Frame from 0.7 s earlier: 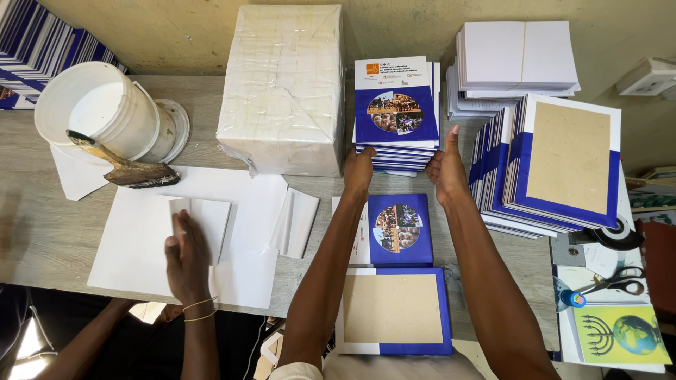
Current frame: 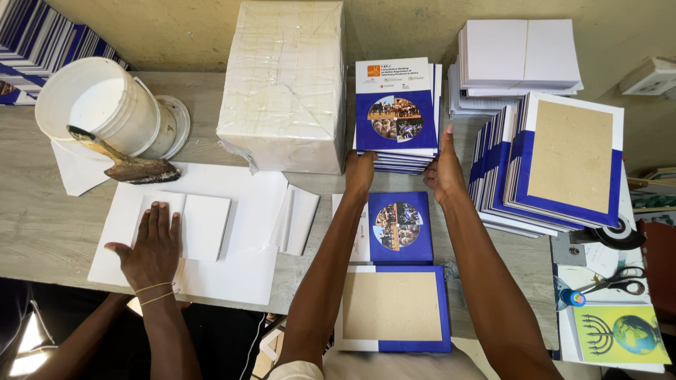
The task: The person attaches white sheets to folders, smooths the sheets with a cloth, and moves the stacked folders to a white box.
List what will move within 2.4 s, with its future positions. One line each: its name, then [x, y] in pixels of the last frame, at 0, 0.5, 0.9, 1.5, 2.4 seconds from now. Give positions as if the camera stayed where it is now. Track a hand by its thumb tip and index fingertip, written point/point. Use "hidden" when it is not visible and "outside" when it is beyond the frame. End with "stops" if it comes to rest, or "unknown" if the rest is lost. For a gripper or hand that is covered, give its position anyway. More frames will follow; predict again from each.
stack of blue and white printed folders: [396, 113] [396, 105] [398, 113] [362, 51] [294, 73]
white and teal booklet with a red picture: hidden hidden hidden [378, 156] [389, 134]
left hand: [380, 160]/[366, 155] [381, 151]/[361, 147] [362, 145]/[367, 142] [316, 110]/[302, 96] [388, 154]/[362, 141]
right hand: [455, 123]/[421, 156] [458, 112]/[420, 140] [417, 125]/[414, 146] [396, 88]/[390, 100] [412, 138]/[421, 152]

